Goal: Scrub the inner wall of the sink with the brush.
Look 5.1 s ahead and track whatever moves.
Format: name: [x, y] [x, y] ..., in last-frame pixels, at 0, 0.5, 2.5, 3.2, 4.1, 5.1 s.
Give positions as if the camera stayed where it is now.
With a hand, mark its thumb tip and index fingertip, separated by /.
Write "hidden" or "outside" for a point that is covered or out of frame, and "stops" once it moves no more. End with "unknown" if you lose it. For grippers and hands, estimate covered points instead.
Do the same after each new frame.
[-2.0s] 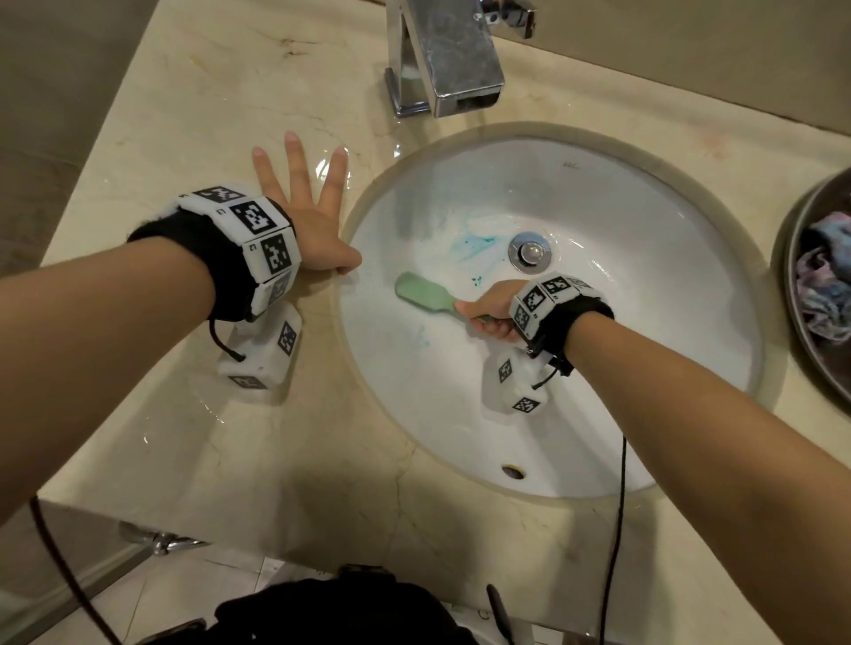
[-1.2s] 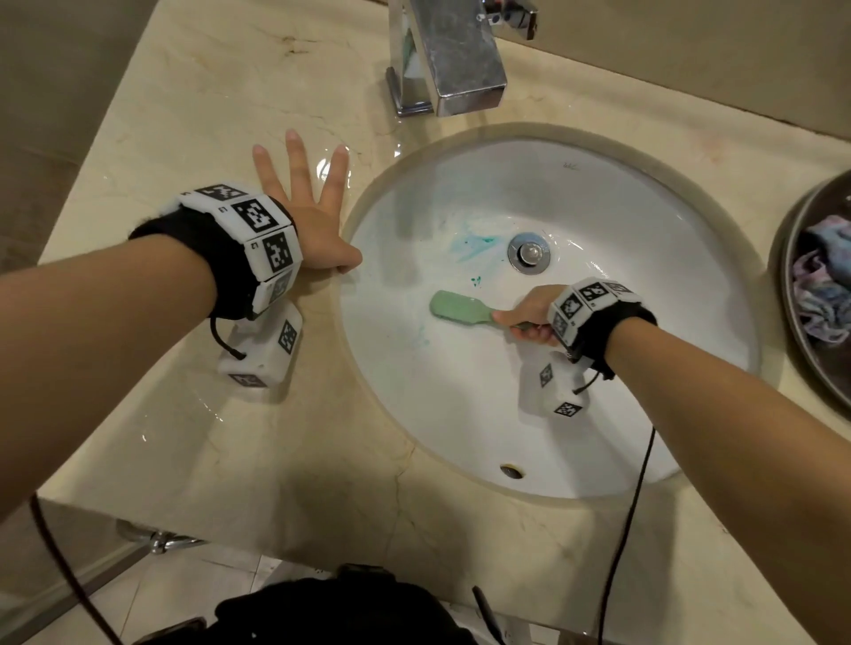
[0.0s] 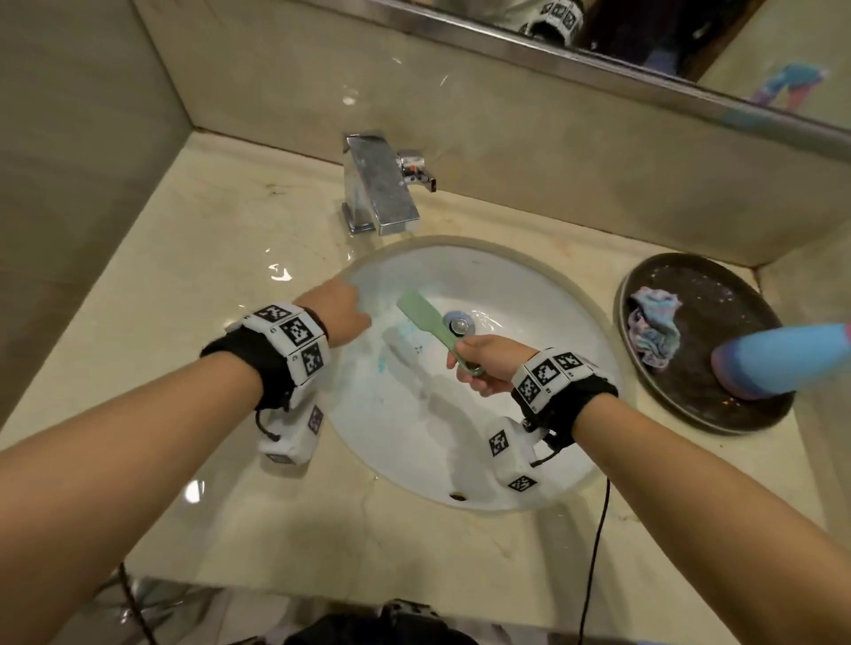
green scrub brush: [435, 326] [430, 331] [435, 318] [436, 316] [410, 317] [424, 315]
left hand: [367, 315]/[353, 304] [447, 345]/[447, 360] [425, 328]/[429, 334] [423, 326]/[429, 336] [402, 329]/[405, 341] [414, 327]/[420, 331]
right hand: [457, 343]/[451, 364] [441, 367]/[447, 382] [475, 279]/[477, 214] stops

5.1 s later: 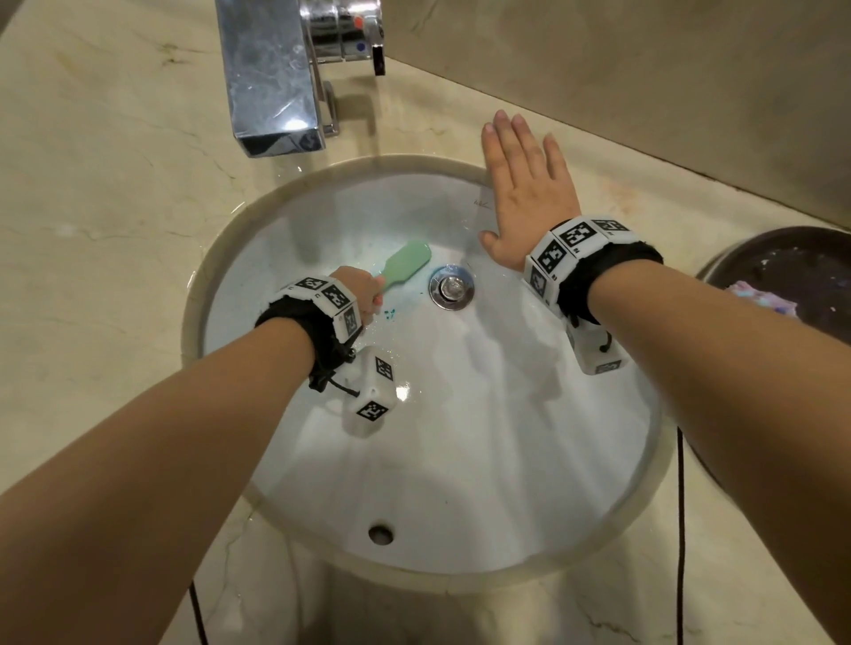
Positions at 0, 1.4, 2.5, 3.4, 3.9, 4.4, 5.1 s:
green scrub brush: [396, 271] [357, 304] [371, 323] [360, 331] [382, 317] [402, 313] [409, 318]
left hand: [383, 286]/[383, 296] [346, 313]/[341, 338] [359, 327]/[346, 354] [348, 333]/[333, 362] [367, 326]/[369, 364] [392, 316]/[393, 352] [396, 324]/[396, 360]

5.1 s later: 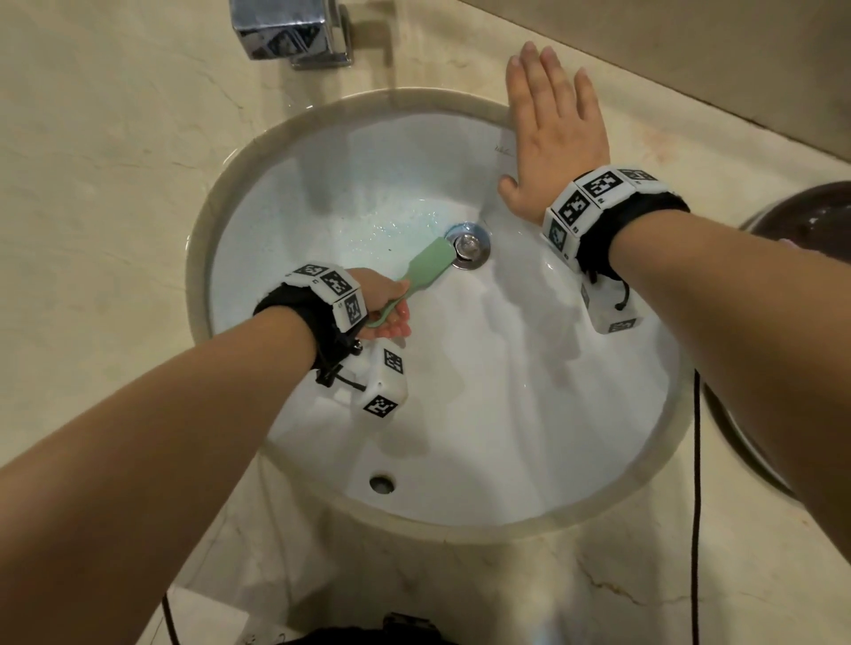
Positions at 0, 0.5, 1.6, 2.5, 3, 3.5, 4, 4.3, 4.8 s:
green scrub brush: [420, 273] [404, 258] [377, 279] [371, 248] [377, 271] [418, 271] [395, 254] [406, 284] [407, 264]
left hand: [407, 279]/[405, 315] [395, 268]/[393, 305] [366, 286]/[363, 329] [362, 252]/[362, 295] [367, 276]/[365, 319] [409, 277]/[405, 320] [386, 262]/[387, 303] [395, 287]/[390, 331] [397, 271]/[395, 314]

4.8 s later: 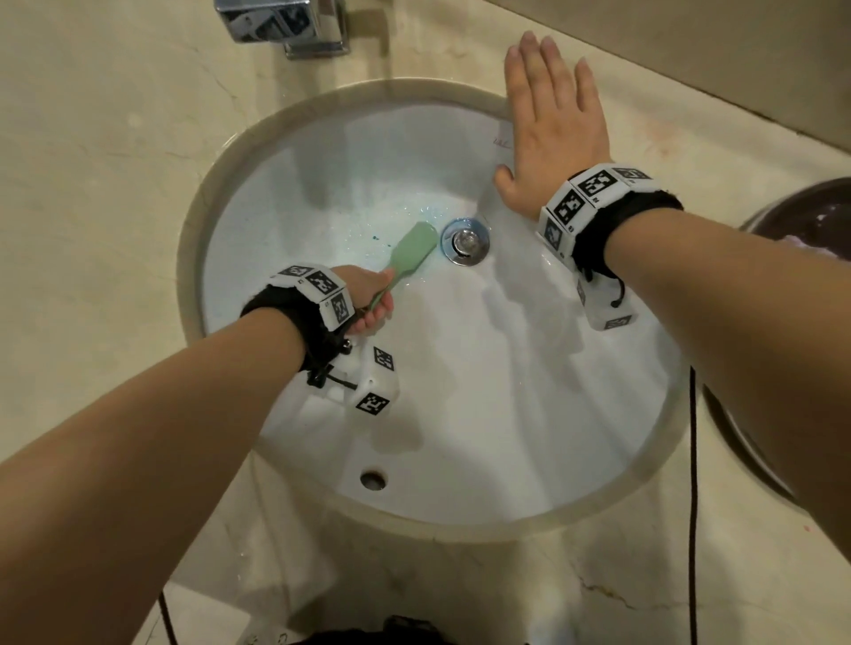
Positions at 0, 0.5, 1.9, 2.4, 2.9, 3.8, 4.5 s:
green scrub brush: [404, 259] [372, 250] [380, 244] [401, 265] [422, 280] [379, 283] [354, 232]
left hand: [394, 266]/[391, 309] [361, 257]/[361, 300] [369, 250]/[367, 295] [389, 271]/[381, 312] [408, 289]/[399, 330] [367, 288]/[358, 329] [352, 275]/[359, 281]
right hand: [502, 161]/[520, 51] [501, 161]/[522, 52] [499, 157]/[520, 49] [501, 158]/[519, 49] [502, 161]/[520, 51] [502, 159]/[521, 50] [423, 191]/[444, 218]

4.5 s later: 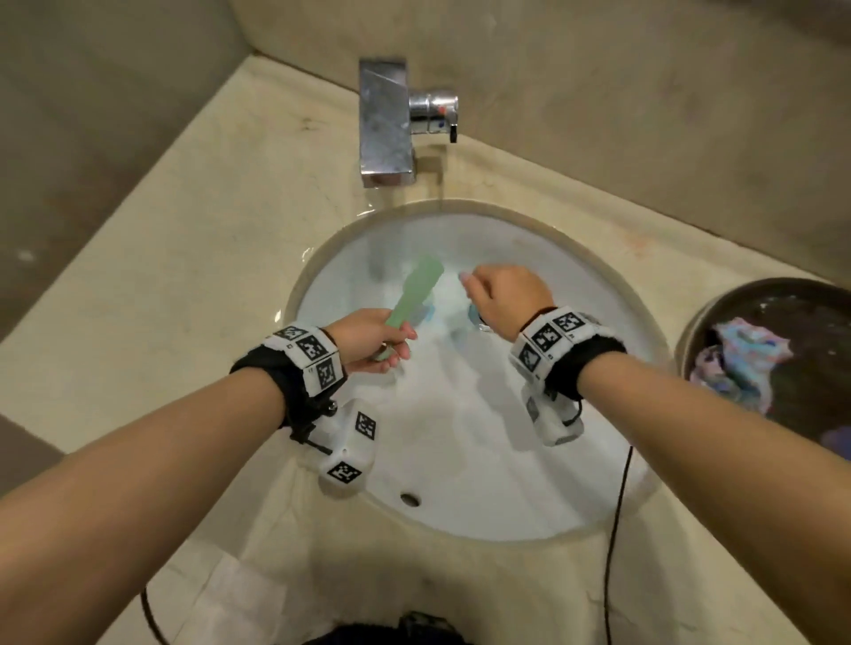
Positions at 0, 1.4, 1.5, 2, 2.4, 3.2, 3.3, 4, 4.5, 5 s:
green scrub brush: [411, 299] [450, 349] [452, 336] [448, 347] [396, 356] [428, 348] [436, 336] [446, 324] [417, 360] [386, 369]
left hand: [406, 330]/[412, 335] [323, 373]/[280, 288] [323, 374]/[280, 289] stops
right hand: [463, 274]/[476, 293] [462, 359]/[467, 365] [464, 347]/[470, 357] [459, 357]/[464, 366] [405, 366]/[416, 376] [438, 353]/[453, 366] [446, 344]/[458, 357] [457, 347]/[460, 341] [426, 365]/[443, 373] [394, 381]/[411, 388]

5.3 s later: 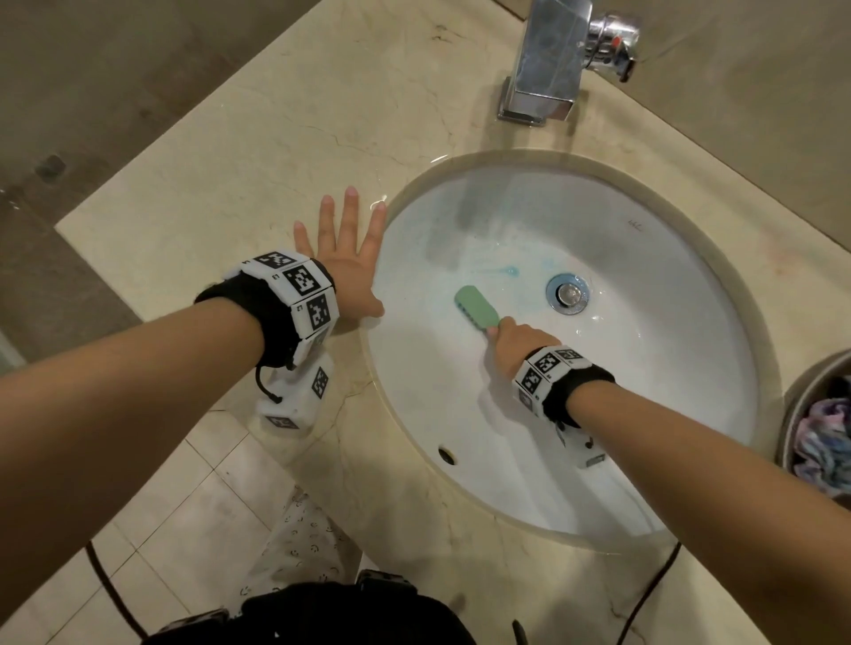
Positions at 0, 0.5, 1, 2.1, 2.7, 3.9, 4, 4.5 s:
green scrub brush: [484, 315] [456, 335] [427, 327] [438, 315] [463, 267] [550, 233] [549, 215] [580, 214]
left hand: [382, 312]/[374, 202] [369, 298]/[375, 202] [371, 297]/[378, 202] [387, 299]/[379, 201] [402, 292]/[377, 201] stops
right hand: [491, 325]/[504, 338] [465, 346]/[478, 359] [434, 346]/[444, 357] [446, 343]/[454, 343] [471, 292]/[478, 297] [579, 259]/[579, 244] [576, 235]/[578, 226] [591, 226]/[612, 247]

